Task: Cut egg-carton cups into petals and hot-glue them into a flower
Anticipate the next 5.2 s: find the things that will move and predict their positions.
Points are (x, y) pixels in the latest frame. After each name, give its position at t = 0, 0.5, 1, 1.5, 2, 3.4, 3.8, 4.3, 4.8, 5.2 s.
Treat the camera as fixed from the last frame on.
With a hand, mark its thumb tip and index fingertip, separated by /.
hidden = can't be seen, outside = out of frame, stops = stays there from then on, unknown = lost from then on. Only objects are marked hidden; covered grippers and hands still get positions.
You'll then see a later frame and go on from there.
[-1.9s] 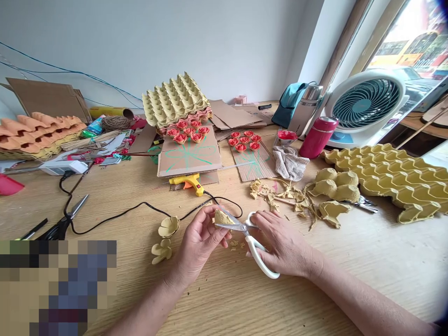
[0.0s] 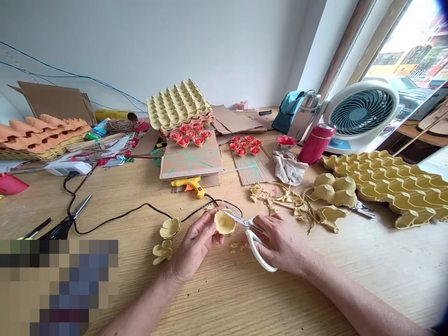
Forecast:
yellow egg-carton cup: (225, 222) (226, 224) (220, 226) (222, 226) (226, 229) (229, 230) (227, 231) (224, 226) (228, 231) (224, 231)
left hand: (219, 221)/(226, 209) (219, 223)/(225, 212) (211, 218)/(220, 212) (224, 235)/(221, 217) (226, 238)/(226, 221) (231, 242)/(228, 222) (228, 241)/(228, 222) (218, 232)/(221, 215) (222, 235)/(226, 222) (215, 230)/(222, 219)
right hand: (251, 239)/(260, 240) (251, 242)/(260, 242) (251, 244)/(264, 248) (252, 243)/(261, 243) (254, 243)/(262, 244) (254, 242)/(265, 240) (253, 243)/(267, 243) (256, 242)/(269, 243) (256, 242)/(265, 241) (256, 243)/(269, 244)

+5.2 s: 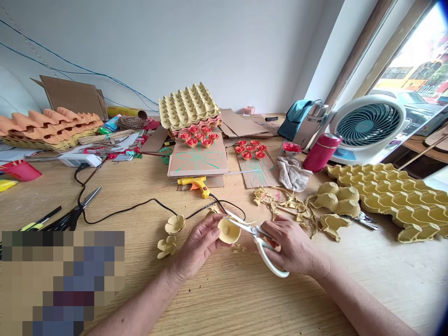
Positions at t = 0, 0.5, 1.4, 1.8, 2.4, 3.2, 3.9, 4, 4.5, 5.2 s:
left hand: (220, 229)/(227, 218) (230, 239)/(226, 219) (221, 230)/(227, 218) (224, 233)/(224, 216) (225, 236)/(230, 222) (230, 240)/(235, 222) (218, 228)/(224, 215) (219, 229)/(225, 216) (225, 236)/(231, 223) (221, 234)/(228, 221)

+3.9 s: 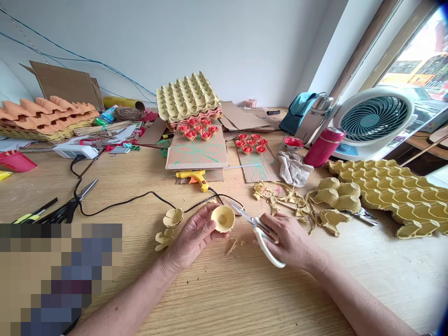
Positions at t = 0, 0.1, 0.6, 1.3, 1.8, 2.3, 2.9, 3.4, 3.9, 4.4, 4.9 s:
yellow egg-carton cup: (223, 218) (225, 221) (230, 226) (227, 227) (225, 224) (224, 228) (227, 229) (225, 226) (227, 231) (226, 233) (227, 229)
left hand: (217, 222)/(223, 209) (218, 223)/(224, 210) (224, 230)/(230, 217) (220, 227)/(227, 215) (218, 222)/(231, 214) (237, 245)/(234, 219) (237, 246)/(236, 216) (231, 237)/(236, 219) (234, 242)/(241, 223) (232, 244)/(241, 223) (234, 245)/(233, 220)

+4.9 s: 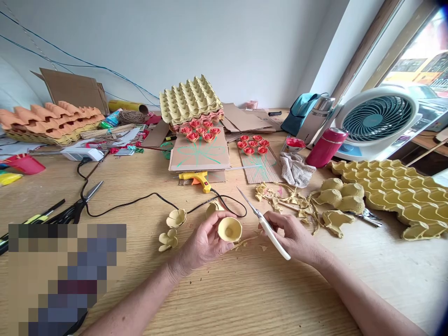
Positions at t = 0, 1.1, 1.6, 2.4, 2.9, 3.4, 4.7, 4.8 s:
white-handled scissors: (266, 226) (276, 269) (271, 257) (256, 252) (293, 253) (292, 273) (250, 210) (251, 209)
yellow egg-carton cup: (230, 230) (209, 239) (209, 239) (209, 239) (198, 235) (192, 232) stops
rough-edged yellow egg-carton cup: (213, 210) (213, 210) (213, 210) (213, 210) (213, 210) (213, 210) (231, 237) (232, 240)
small yellow egg-carton cup: (220, 210) (220, 210) (220, 210) (220, 210) (220, 210) (220, 210) (240, 227) (239, 225)
right hand: (260, 228)/(267, 236) (280, 273)/(291, 278) (275, 259)/(285, 264) (259, 254)/(269, 258) (296, 260)/(307, 268) (297, 272)/(308, 277) (236, 234)/(245, 226) (238, 232)/(246, 224)

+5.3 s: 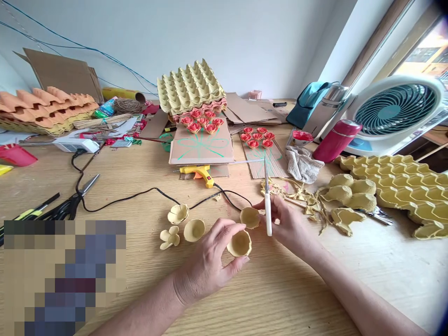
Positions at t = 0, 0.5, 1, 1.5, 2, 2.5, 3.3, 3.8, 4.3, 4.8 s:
white-handled scissors: (267, 199) (264, 198) (237, 194) (273, 207) (259, 220) (254, 228) (254, 227) (253, 229) (260, 222) (256, 222)
rough-edged yellow egg-carton cup: (239, 244) (232, 235) (232, 236) (233, 237) (239, 246) (244, 258) (241, 254) (242, 259) (242, 251) (245, 249)
small yellow egg-carton cup: (250, 217) (251, 219) (229, 212) (230, 208) stops
left hand: (243, 254)/(248, 230) (235, 243)/(238, 223) (238, 248)/(238, 225) (242, 248)/(240, 230) (239, 246)/(242, 235) (234, 243)/(241, 249) (232, 237)/(235, 242) (234, 240)/(237, 249) (231, 234)/(242, 238) (238, 245)/(242, 247)
right hand: (257, 217)/(259, 211) (259, 215)/(270, 216) (239, 207)/(245, 209) (255, 229)/(257, 215) (246, 257)/(249, 234) (245, 255)/(251, 242) (246, 259)/(250, 240) (241, 261)/(250, 244) (249, 258)/(251, 237) (245, 253)/(251, 235)

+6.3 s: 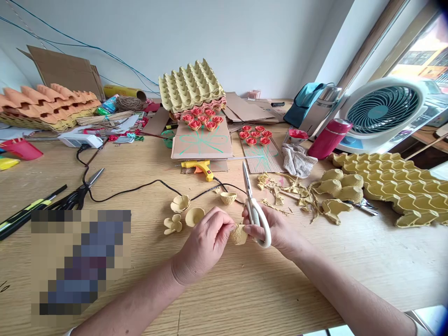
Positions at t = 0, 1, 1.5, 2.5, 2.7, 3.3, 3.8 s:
white-handled scissors: (253, 207) (256, 203) (252, 208) (255, 206) (262, 200) (265, 202) (274, 198)
rough-edged yellow egg-carton cup: (239, 234) (242, 232) (240, 234) (239, 233) (245, 226) (243, 229) (235, 219)
left hand: (231, 222)/(232, 232) (235, 228)/(242, 230) (230, 230)/(239, 234) (227, 216)/(226, 227) (227, 212)/(228, 220) (233, 221)/(240, 222) (241, 231)/(238, 206)
right hand: (241, 235)/(244, 218) (248, 234)/(249, 215) (239, 239)/(244, 220) (245, 232)/(246, 216) (256, 221)/(250, 210) (250, 227)/(251, 211) (255, 220)/(254, 207)

